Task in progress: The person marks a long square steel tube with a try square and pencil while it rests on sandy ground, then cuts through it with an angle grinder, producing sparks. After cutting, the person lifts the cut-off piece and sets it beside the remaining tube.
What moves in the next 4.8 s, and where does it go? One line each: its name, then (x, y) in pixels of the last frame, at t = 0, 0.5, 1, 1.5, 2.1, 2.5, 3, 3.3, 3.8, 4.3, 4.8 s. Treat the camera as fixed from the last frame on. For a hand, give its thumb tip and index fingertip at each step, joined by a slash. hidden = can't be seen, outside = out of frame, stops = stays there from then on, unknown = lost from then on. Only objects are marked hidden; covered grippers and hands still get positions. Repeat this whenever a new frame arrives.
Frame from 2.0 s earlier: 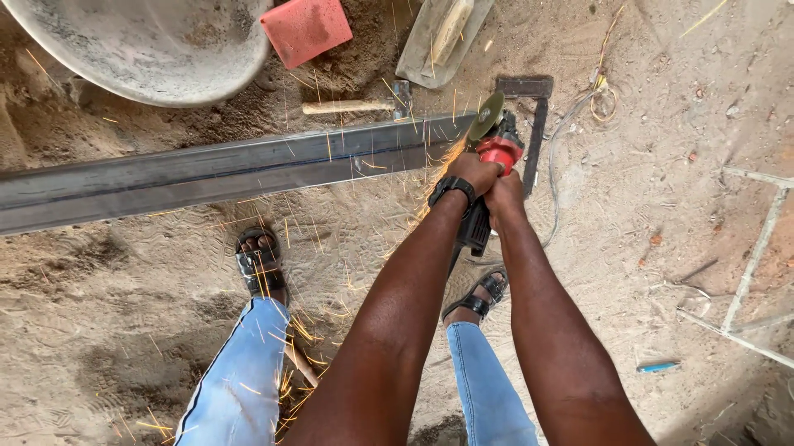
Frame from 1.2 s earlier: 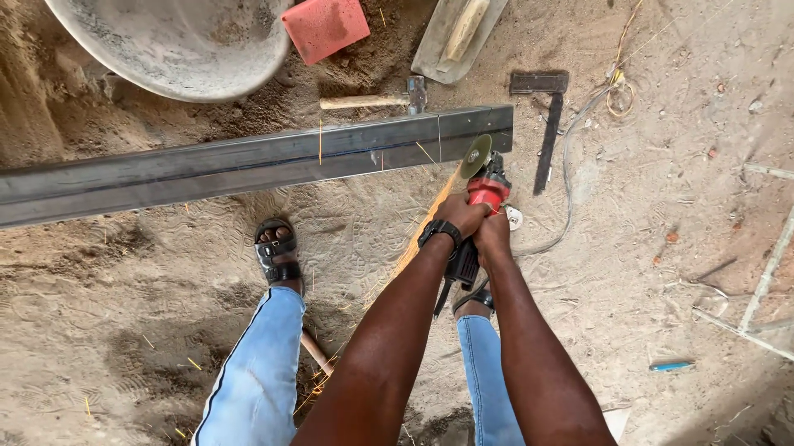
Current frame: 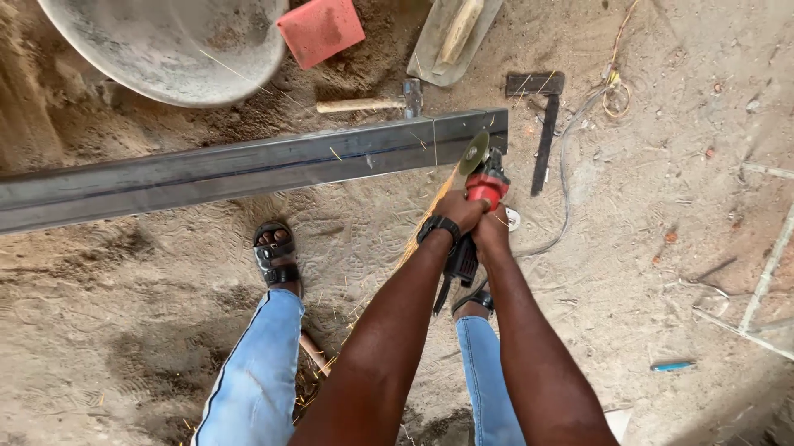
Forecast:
red and black angle grinder: (484, 195) (482, 193) (482, 187) (481, 187) (509, 178) (550, 294) (545, 293) (528, 246) (497, 200) stops
left hand: (487, 205)/(474, 203) (485, 202)/(474, 200) (486, 196)/(475, 194) (484, 195)/(473, 193) (484, 261)/(492, 219) (510, 382)/(532, 362) (511, 385)/(520, 354) (524, 256)/(505, 245) (505, 206)/(497, 200) stops
right hand: (472, 201)/(472, 200) (470, 200)/(476, 198) (470, 193)/(475, 193) (469, 191)/(470, 192) (491, 189)/(500, 184) (533, 286)/(520, 286) (524, 293)/(515, 291) (512, 260)/(526, 241) (495, 213)/(504, 199) stops

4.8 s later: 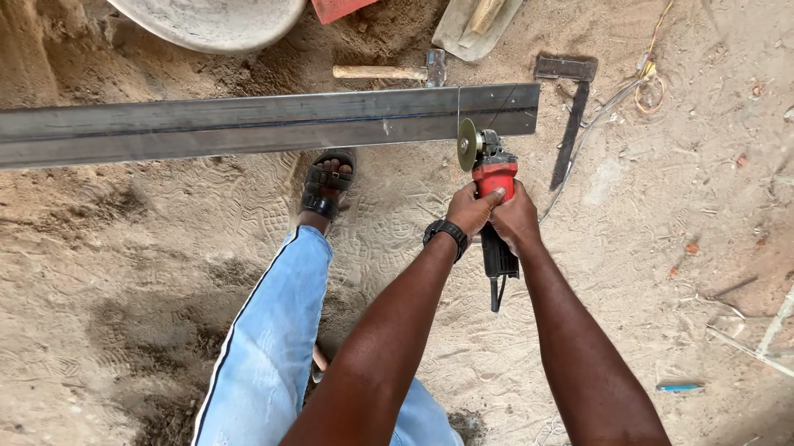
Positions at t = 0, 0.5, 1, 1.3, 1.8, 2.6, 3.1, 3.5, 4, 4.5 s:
red and black angle grinder: (495, 187) (496, 183) (497, 173) (496, 169) (499, 163) (500, 154) (503, 150) (503, 147) (502, 139) (500, 187)
left hand: (500, 193)/(494, 190) (501, 188)/(494, 185) (501, 179)/(494, 180) (502, 174)/(496, 177) (504, 168)/(498, 171) (506, 159)/(500, 162) (508, 154)/(501, 160) (508, 152)/(503, 159) (506, 141)/(500, 153) (502, 192)/(497, 194)
right hand: (492, 201)/(506, 188) (489, 197)/(503, 186) (488, 186)/(504, 177) (487, 182)/(503, 172) (491, 175)/(505, 165) (493, 167)/(510, 156) (494, 161)/(511, 152) (492, 162)/(510, 151) (489, 152)/(509, 142) (491, 198)/(507, 189)

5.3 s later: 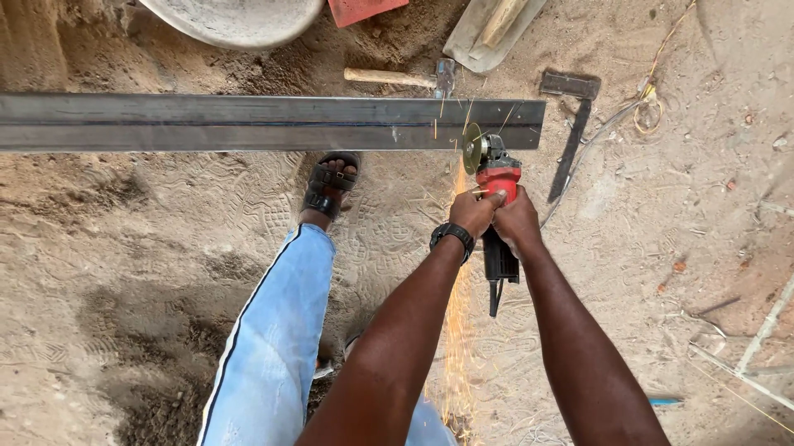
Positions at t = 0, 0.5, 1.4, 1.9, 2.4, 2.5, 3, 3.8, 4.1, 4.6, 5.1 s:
red and black angle grinder: (500, 190) (500, 186) (500, 182) (500, 180) (500, 178) (501, 177) (504, 164) (507, 149) (556, 208) (539, 294) (515, 289)
long square steel tube: (266, 124) (266, 124) (266, 124) (266, 124) (266, 124) (266, 124) (266, 124) (266, 124) (266, 124) (266, 124) (322, 89)
left hand: (502, 195)/(495, 199) (503, 191)/(495, 196) (504, 187)/(496, 190) (503, 186)/(495, 190) (503, 184)/(496, 189) (503, 183)/(496, 189) (506, 169)/(494, 175) (499, 170)/(485, 156) (494, 294)/(524, 276) (468, 334)/(491, 290) (306, 126)/(316, 35)
right hand: (492, 200)/(507, 193) (493, 194)/(506, 189) (491, 193)/(507, 185) (493, 193)/(509, 185) (492, 191)/(507, 182) (494, 191)/(507, 182) (494, 174)/(509, 166) (489, 162)/(505, 155) (521, 211)/(516, 207) (520, 295)/(522, 285) (506, 292)/(508, 289)

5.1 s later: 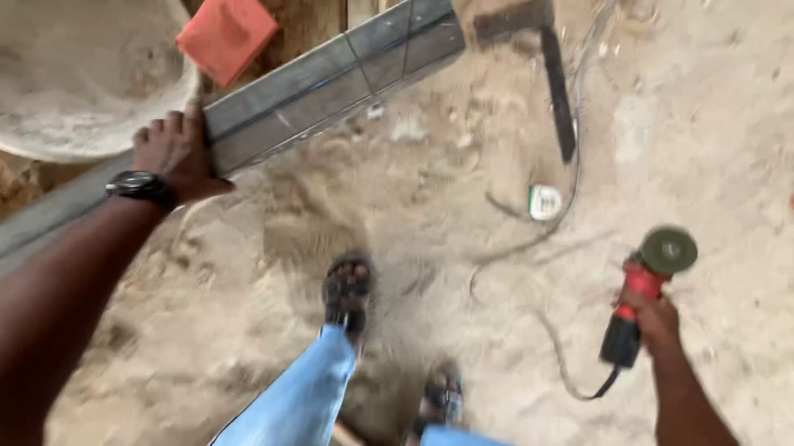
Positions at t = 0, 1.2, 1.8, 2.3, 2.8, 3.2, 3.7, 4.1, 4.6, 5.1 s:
red and black angle grinder: (640, 287) (522, 313) stops
long square steel tube: (211, 142) (79, 171) (119, 186) (221, 106) (170, 105) (100, 127) (93, 133) (19, 161) stops
metal try square: (553, 64) (553, 64) (553, 64) (553, 64) (553, 64) (553, 64) outside (309, 14) outside outside
left hand: (238, 193)/(197, 96) (178, 166)/(134, 84) (184, 200)/(165, 137) (203, 78)/(204, 104) (158, 58)/(168, 83) (156, 59)/(165, 68) (151, 66)/(133, 42) (188, 32)/outside outside (264, 37)/(249, 28)
right hand: (630, 297)/(633, 291) outside (461, 46)/(462, 35) (536, 16)/(543, 13) (602, 57)/(609, 62) (591, 59)/(606, 50) (546, 70)/(579, 63) outside unknown

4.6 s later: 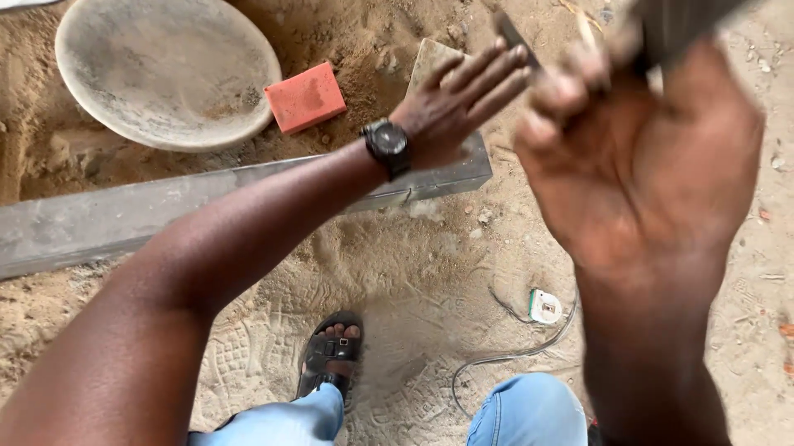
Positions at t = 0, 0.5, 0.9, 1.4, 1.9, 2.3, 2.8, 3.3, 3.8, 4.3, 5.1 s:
metal try square: (645, 37) (398, 109) (391, 167) (396, 148) (397, 146) (398, 144) (399, 146) (393, 145) (395, 142) (398, 136) (397, 134)
small white marking pencil: hidden hidden hidden hidden (438, 220) (463, 256) (426, 147) (409, 145) (416, 142) (422, 139) (452, 248)
left hand: (469, 140)/(522, 80) (411, 173)/(399, 165) (379, 242)/(377, 214) (394, 237)/(387, 198) (387, 231)/(384, 196) (385, 227)/(384, 193) (387, 234)/(383, 198) (388, 234)/(383, 203) (389, 231)/(381, 197) (394, 226)/(388, 195) (392, 220)/(387, 190)
right hand: (680, 23)/(638, 78) (542, 116)/(500, 142) (404, 223)/(394, 226) (410, 197)/(407, 203) (436, 219)/(431, 222) (459, 261)/(466, 252) (434, 150)/(435, 146) (413, 146)/(415, 141) (434, 212)/(434, 215) (430, 143)/(431, 138) (455, 240)/(451, 234)

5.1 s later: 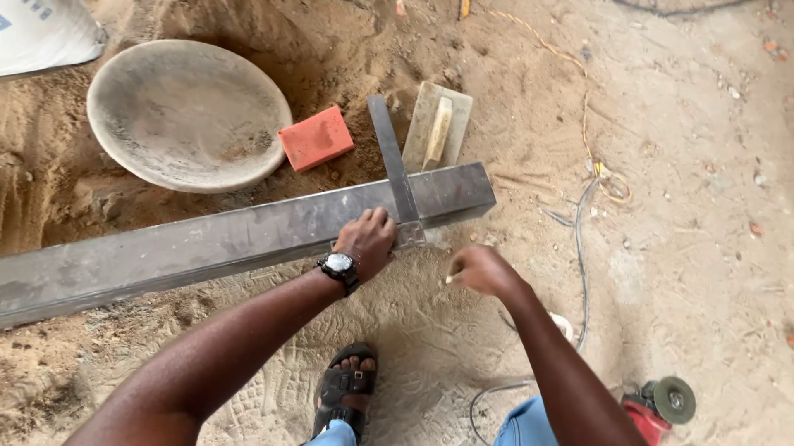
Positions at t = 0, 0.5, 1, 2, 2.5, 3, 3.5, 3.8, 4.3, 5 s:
red and black angle grinder: (646, 421) (646, 421) (646, 421) (625, 431) outside outside (325, 370) (249, 396) (217, 409) (228, 395)
metal try square: (396, 173) (517, 231) (560, 228) (544, 236) stops
small white marking pencil: (450, 279) hidden hidden (530, 294) (530, 294) (530, 294) (530, 294) hidden hidden hidden
left hand: (391, 254)/(385, 226) (449, 314)/(459, 277) (424, 289)/(439, 256) (332, 192)/(321, 177) (548, 360)/(543, 327) outside/(685, 357) (572, 361)/(563, 310) (530, 306)/(547, 294) (504, 291)/(515, 299) (500, 290)/(511, 299)
right hand: (452, 271)/(447, 266) (487, 284)/(476, 282) (549, 258)/(568, 266) (582, 422)/(597, 425) (675, 418)/(660, 414) (763, 342)/(788, 335) (575, 238)/(593, 241) (510, 295)/(546, 273) (492, 305)/(517, 282) (490, 310)/(511, 284)

